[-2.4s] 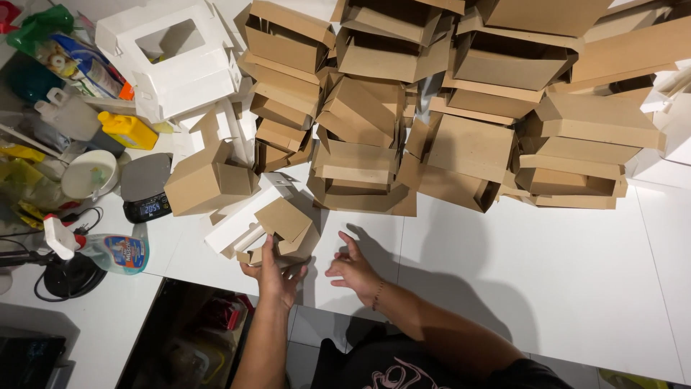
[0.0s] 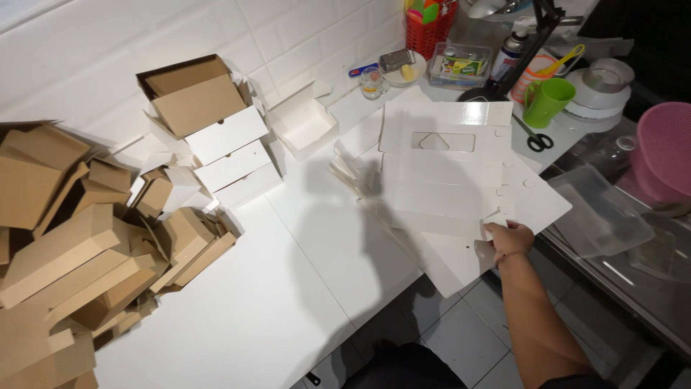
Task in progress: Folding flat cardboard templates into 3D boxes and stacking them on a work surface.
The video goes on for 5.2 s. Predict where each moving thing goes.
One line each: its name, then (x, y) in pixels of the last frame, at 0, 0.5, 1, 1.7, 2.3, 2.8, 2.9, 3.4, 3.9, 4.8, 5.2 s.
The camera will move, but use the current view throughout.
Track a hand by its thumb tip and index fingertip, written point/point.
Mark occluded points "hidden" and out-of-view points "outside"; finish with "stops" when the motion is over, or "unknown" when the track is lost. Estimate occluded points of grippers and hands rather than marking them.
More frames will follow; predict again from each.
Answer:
white window box template: (443, 168) (423, 172) (337, 280) (320, 279) (313, 287) (320, 269) (319, 269) (324, 283) (318, 326) (309, 342) (306, 332)
right hand: (485, 224)/(504, 227) (468, 212)/(492, 206) (403, 310)/(411, 287) (382, 321)/(374, 283) (373, 332)/(367, 305) (379, 292)/(385, 289) (382, 292)/(387, 286) (395, 300)/(398, 302) (402, 340)/(406, 339) (373, 344)/(373, 331) (351, 299)/(365, 312)

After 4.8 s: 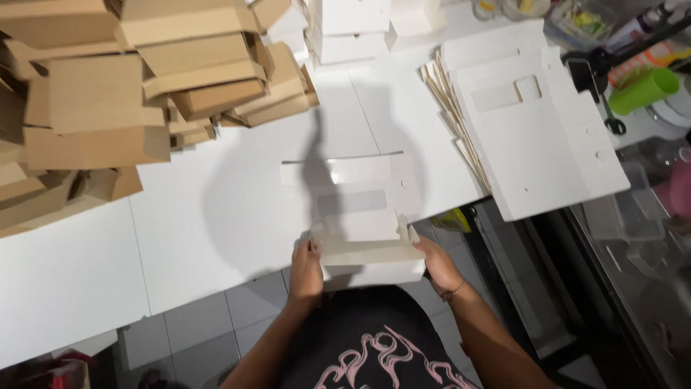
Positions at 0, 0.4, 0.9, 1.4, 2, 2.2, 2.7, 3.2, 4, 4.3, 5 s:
white window box template: (354, 221) (356, 212) (362, 200) (375, 193) (373, 193) (372, 194) (368, 194) (366, 190) (370, 191) stops
left hand: (319, 244)/(314, 232) (314, 232)/(314, 237) (314, 230)/(317, 241) (349, 207)/(323, 219) (344, 215)/(324, 210) (343, 217)/(316, 212) (344, 221)/(310, 210) (348, 214)/(299, 183) (349, 225)/(320, 164) (349, 223)/(320, 162) (348, 220)/(316, 158)
right hand: (413, 240)/(406, 234) (416, 194)/(408, 215) (407, 205)/(401, 199) (414, 199)/(411, 193) (415, 196)/(418, 177) (416, 192)/(416, 176) (412, 193)/(420, 180) (406, 207)/(422, 150) (410, 220)/(395, 150) (411, 220)/(395, 152) (410, 213)/(398, 139)

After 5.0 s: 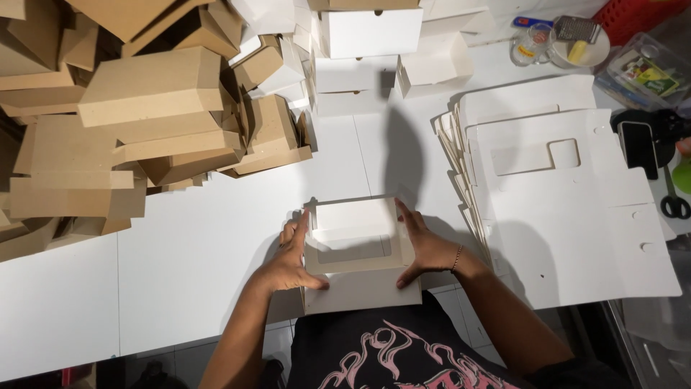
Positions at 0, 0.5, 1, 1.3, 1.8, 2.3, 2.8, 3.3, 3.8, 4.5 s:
white window box template: (358, 254) (354, 255) (351, 263) (352, 263) (352, 265) (354, 268) (353, 271) (345, 272) (346, 246) (346, 262)
left hand: (325, 291)/(304, 214) (325, 293)/(306, 219) (326, 288)/(298, 239) (327, 287)/(299, 239) (297, 266)/(308, 252) (294, 265)/(305, 251) (297, 273)/(298, 239) (284, 241)/(290, 216) (275, 249)/(270, 228) (289, 238)/(281, 235)
right hand: (394, 293)/(397, 201) (388, 293)/(401, 227) (390, 280)/(403, 235) (393, 282)/(403, 241) (387, 262)/(404, 247) (396, 246)/(391, 234) (404, 249)/(391, 226) (391, 220)/(380, 207) (417, 239)/(412, 229) (403, 272)/(402, 243)

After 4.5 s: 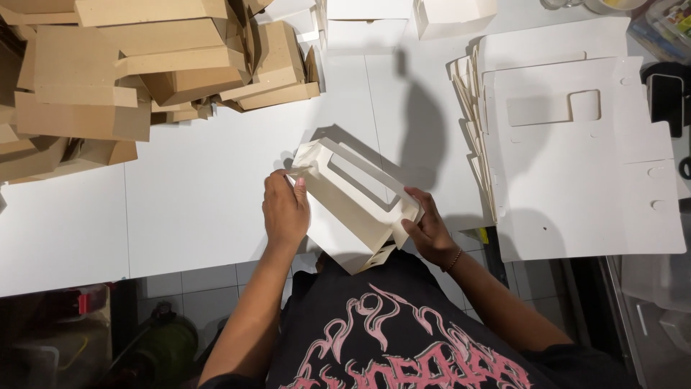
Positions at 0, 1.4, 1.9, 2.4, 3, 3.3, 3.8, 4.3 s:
white window box template: (351, 205) (335, 203) (337, 199) (340, 186) (367, 197) (367, 207) (325, 233) (201, 201)
left hand: (296, 177)/(287, 175) (289, 178)/(251, 154) (310, 218)/(293, 167) (297, 190)/(297, 179) (314, 199)/(310, 175) (316, 208)/(321, 194) (267, 240)/(262, 235) (144, 231)/(131, 227)
right hand: (407, 218)/(408, 190) (379, 225)/(373, 191) (368, 241)/(366, 209) (365, 210)/(371, 176) (423, 184)/(427, 165) (422, 176)/(405, 168) (383, 270)/(371, 261) (233, 207)/(241, 194)

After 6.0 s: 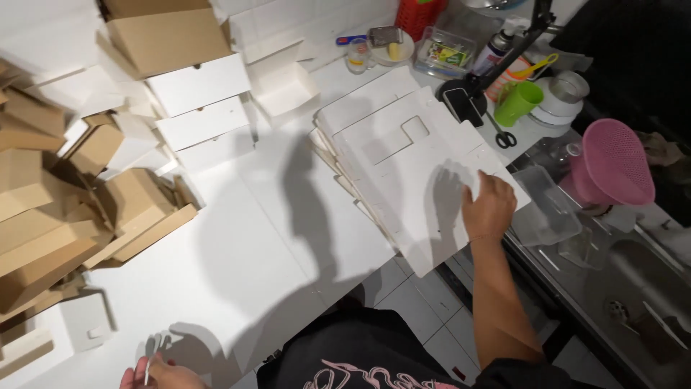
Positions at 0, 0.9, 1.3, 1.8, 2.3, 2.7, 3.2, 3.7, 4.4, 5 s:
large white window box template: (426, 178) (421, 184) (467, 151) (417, 157) (297, 256) (290, 249) (303, 250) (269, 260) stops
right hand: (462, 187)/(476, 171) (495, 197)/(502, 176) (552, 163)/(564, 152) (517, 220)/(527, 231) (381, 295)/(391, 283) (371, 286)/(382, 258) (370, 316)/(348, 296) (336, 287)/(339, 263) (298, 316)/(293, 289) (301, 366)/(280, 318)

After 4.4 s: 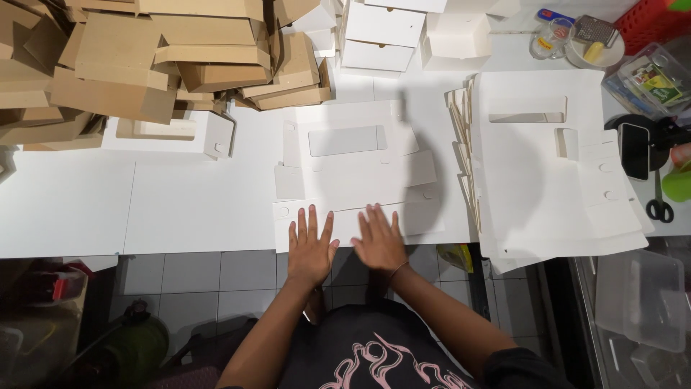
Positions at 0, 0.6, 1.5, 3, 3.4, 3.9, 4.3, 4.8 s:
large white window box template: (354, 178) (351, 178) (356, 177) (392, 189) (375, 174) (399, 187) (379, 195) (360, 193)
left hand: (339, 238)/(331, 215) (335, 238)/(332, 216) (300, 248)/(298, 233) (371, 255)/(374, 210) (388, 246)/(379, 199) (379, 199)/(374, 150) (380, 193)/(374, 136) (309, 151)/(318, 138)
right hand: (351, 239)/(360, 215) (332, 277)/(340, 230) (430, 252)/(447, 243) (457, 220)/(454, 198) (440, 246)/(441, 183) (428, 247)/(441, 233) (420, 257)/(422, 231) (410, 272)/(386, 236)

